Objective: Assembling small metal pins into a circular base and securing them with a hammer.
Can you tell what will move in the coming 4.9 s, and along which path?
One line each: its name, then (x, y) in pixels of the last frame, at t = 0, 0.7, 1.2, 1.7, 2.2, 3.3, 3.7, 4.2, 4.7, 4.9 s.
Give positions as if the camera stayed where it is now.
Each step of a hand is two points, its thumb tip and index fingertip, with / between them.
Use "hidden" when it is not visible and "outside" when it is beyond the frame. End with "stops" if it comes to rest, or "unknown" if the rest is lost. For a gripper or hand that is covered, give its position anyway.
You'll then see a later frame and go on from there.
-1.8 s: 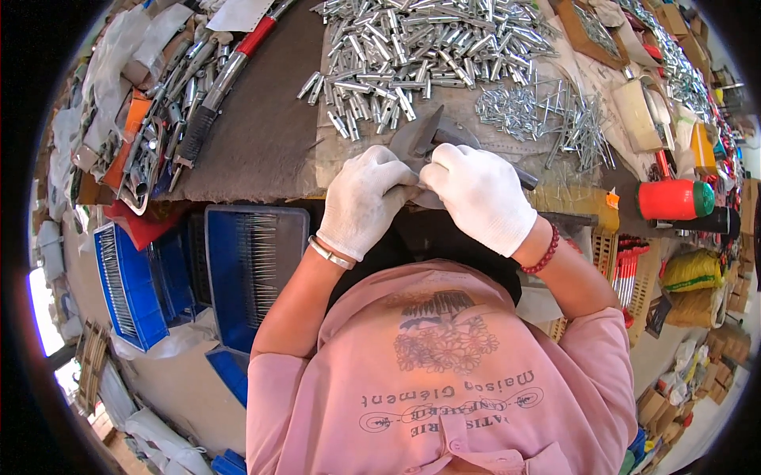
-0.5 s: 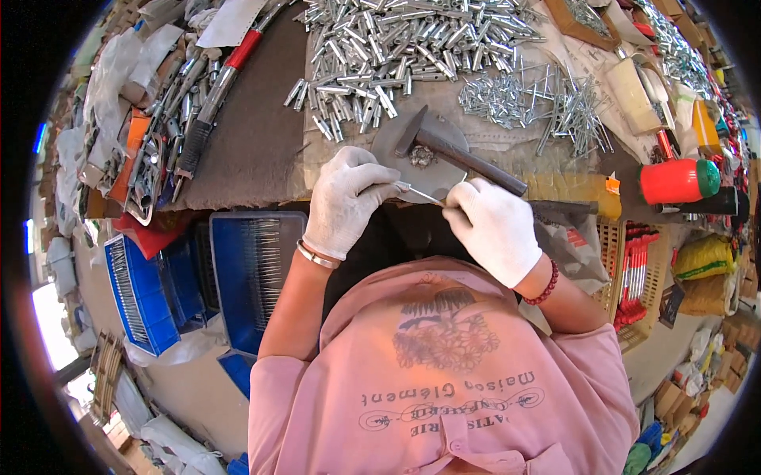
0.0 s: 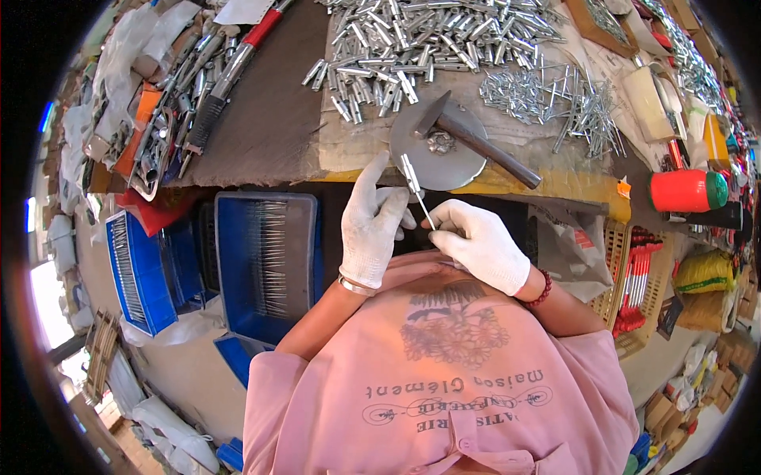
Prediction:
metal socket with thin rod: (416, 189) (286, 237) (277, 211) hidden hidden hidden hidden hidden hidden hidden
silver metal socket: hidden hidden hidden hidden (338, 119) (410, 158) (417, 165) stops
thin metal rod: hidden hidden hidden hidden hidden (433, 160) (432, 165) (449, 166) (454, 166) (458, 164)
left hand: (401, 196)/(381, 158) (281, 234)/(271, 232) (272, 216)/(260, 223) (275, 146)/(257, 132) (338, 142)/(329, 114) (408, 166)/(406, 155) (408, 173)/(409, 162) stops
right hand: (438, 235)/(431, 227) (483, 159)/(474, 139) (494, 168)/(485, 148) (460, 173)/(451, 153) (561, 154)/(561, 149) (453, 164)/(453, 164) (452, 169)/(450, 169) (550, 127)/(548, 124) (541, 125)/(544, 119) (531, 129)/(536, 123)

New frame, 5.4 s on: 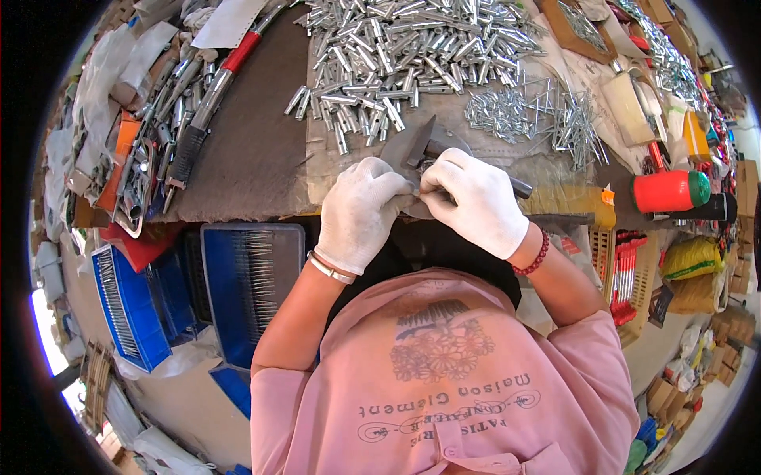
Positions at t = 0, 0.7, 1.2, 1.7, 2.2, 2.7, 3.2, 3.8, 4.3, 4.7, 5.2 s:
hammer with wooden handle: (442, 148) (442, 148) (442, 148) (442, 148) (442, 148) (442, 148) (460, 154) (449, 178) (467, 151) stops
silver metal socket: (413, 191) (408, 186) (414, 189) (414, 184) (417, 187) (415, 185) (412, 185) (409, 187) (403, 199) (398, 196) (257, 243)
thin metal rod: hidden hidden (429, 188) hidden hidden hidden (447, 189) (430, 186) (426, 216) (414, 233) (287, 260)
left hand: (406, 200)/(403, 195) (405, 199)/(402, 193) (405, 198)/(401, 192) (403, 191)/(401, 186) (408, 195)/(402, 191) (409, 194)/(404, 189) (406, 194)/(401, 190) (403, 197)/(397, 191) (394, 202)/(396, 188) (398, 220)/(370, 178) (266, 251)/(249, 243)
right hand: (430, 194)/(432, 188) (426, 195)/(425, 189) (448, 197)/(447, 191) (430, 197)/(434, 191) (424, 175)/(425, 170) (431, 183)/(431, 178) (480, 172)/(473, 142) (482, 213)/(457, 184) (445, 232)/(451, 220) (424, 260)/(418, 245) (483, 180)/(473, 156)

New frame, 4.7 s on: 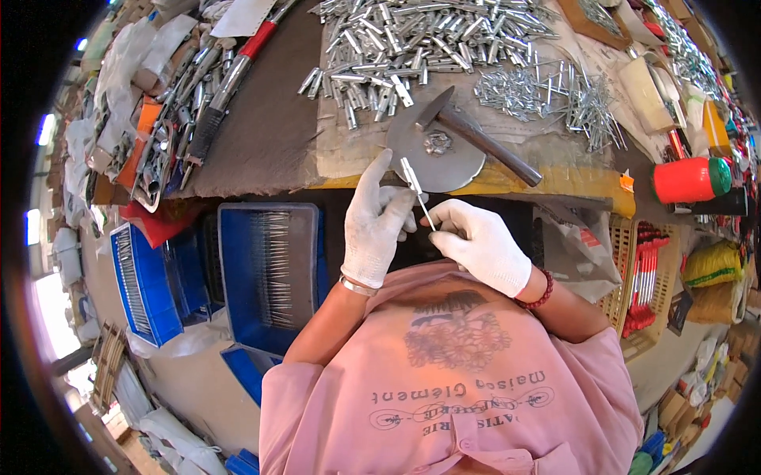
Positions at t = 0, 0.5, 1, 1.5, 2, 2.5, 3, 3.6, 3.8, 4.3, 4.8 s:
silver metal socket: (410, 175) (273, 222) hidden hidden hidden hidden hidden hidden hidden hidden hidden
thin metal rod: (426, 213) (302, 240) hidden hidden hidden hidden hidden hidden hidden hidden hidden
silver metal socket: hidden hidden hidden hidden (350, 131) (409, 159) (416, 165) (419, 170) (416, 172) (419, 173) (424, 172)
thin metal rod: hidden hidden hidden hidden hidden hidden (446, 167) (439, 169) (431, 172) (456, 173) (452, 171)
left hand: (409, 198)/(384, 157) (281, 231)/(266, 223) (276, 235)/(268, 238) (214, 197)/(211, 196) (341, 135)/(348, 124) (406, 168)/(407, 158) (409, 172)/(408, 163) (411, 177)/(413, 166) (409, 181)/(409, 170) (413, 179)/(412, 168) (415, 177)/(414, 169)
right hand: (435, 240)/(429, 225) (498, 162)/(487, 137) (504, 171)/(493, 150) (470, 179)/(459, 160) (553, 146)/(553, 134) (559, 105)/(563, 84) (472, 173)/(470, 172) (464, 176)/(460, 174) (458, 181)/(454, 179) (547, 122)/(545, 119) (480, 152)/(479, 147)

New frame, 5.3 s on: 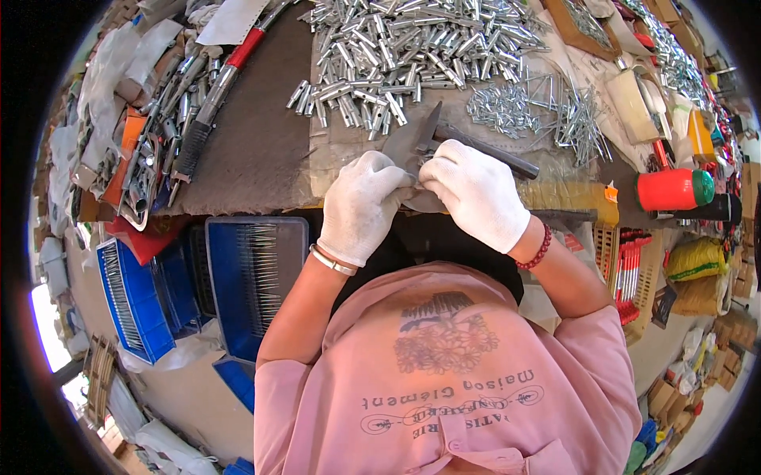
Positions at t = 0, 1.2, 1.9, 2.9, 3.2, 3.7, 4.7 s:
hammer with wooden handle: (466, 142) (451, 196) (458, 150) stops
thin metal rod: hidden (456, 179) (430, 220) hidden hidden hidden hidden
left hand: (407, 194)/(405, 187) (405, 192)/(403, 185) (396, 204)/(394, 176) (264, 257)/(256, 260) (264, 246)/(257, 252) (211, 193)/(202, 189) (383, 187)/(385, 170)
right hand: (431, 184)/(430, 182) (479, 222)/(451, 191) (443, 243)/(440, 232) (488, 188)/(471, 166) (494, 192)/(480, 166) (458, 209)/(447, 194) (532, 138)/(533, 138)

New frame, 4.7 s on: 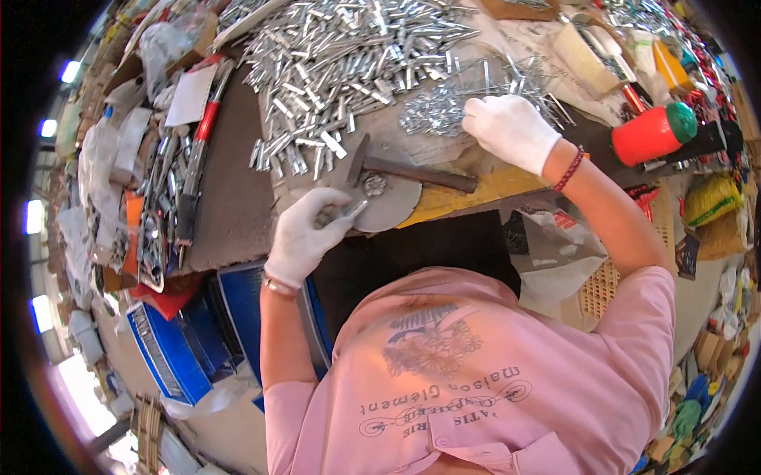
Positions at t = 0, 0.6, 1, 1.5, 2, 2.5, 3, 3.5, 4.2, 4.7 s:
silver metal socket: (356, 210) (361, 209) (362, 211) (367, 211) (364, 214) (369, 210) stops
thin metal rod: hidden (393, 198) (387, 205) (380, 207) (395, 204) (385, 204) (391, 202) (386, 208) (406, 199) hidden
left hand: (342, 218)/(341, 202) (360, 217)/(355, 211) stops
right hand: (479, 128)/(481, 128) (422, 198)/(419, 198) (414, 201)/(413, 202) (399, 204)/(397, 205) (471, 132)/(470, 126) (387, 183)/(358, 168) (398, 180)/(382, 171) (353, 188)/(353, 184) (385, 200)/(380, 199) (384, 212)/(376, 208)

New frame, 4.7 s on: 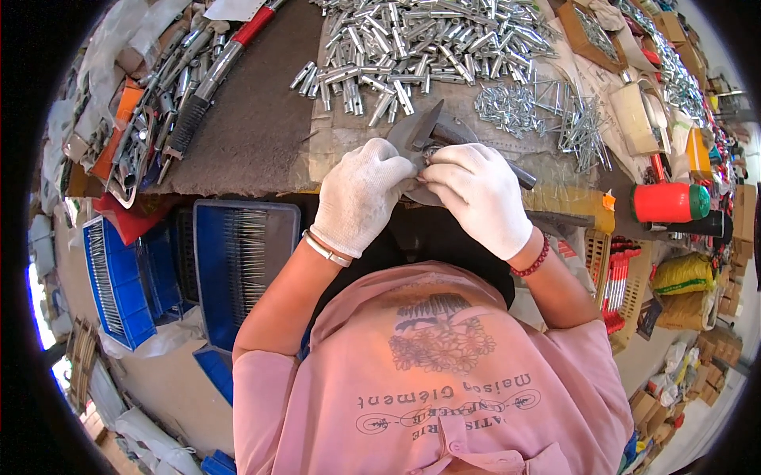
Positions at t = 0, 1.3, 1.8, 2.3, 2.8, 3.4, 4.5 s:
silver metal socket: (416, 177) (409, 181) (408, 181) (274, 206) hidden hidden hidden
thin metal rod: hidden (444, 186) (423, 222) (312, 240) hidden hidden hidden
left hand: (404, 183)/(408, 175) (403, 190)/(402, 178) (395, 207)/(377, 163) (286, 223)/(269, 201) (254, 241)/(246, 245) (229, 215)/(234, 213) (399, 221)/(394, 216)
right hand: (436, 186)/(432, 178) (470, 196)/(471, 178) (432, 249)/(421, 244) (468, 204)/(454, 167) (494, 192)/(479, 164) (492, 189)/(430, 180) (429, 236)/(405, 199)

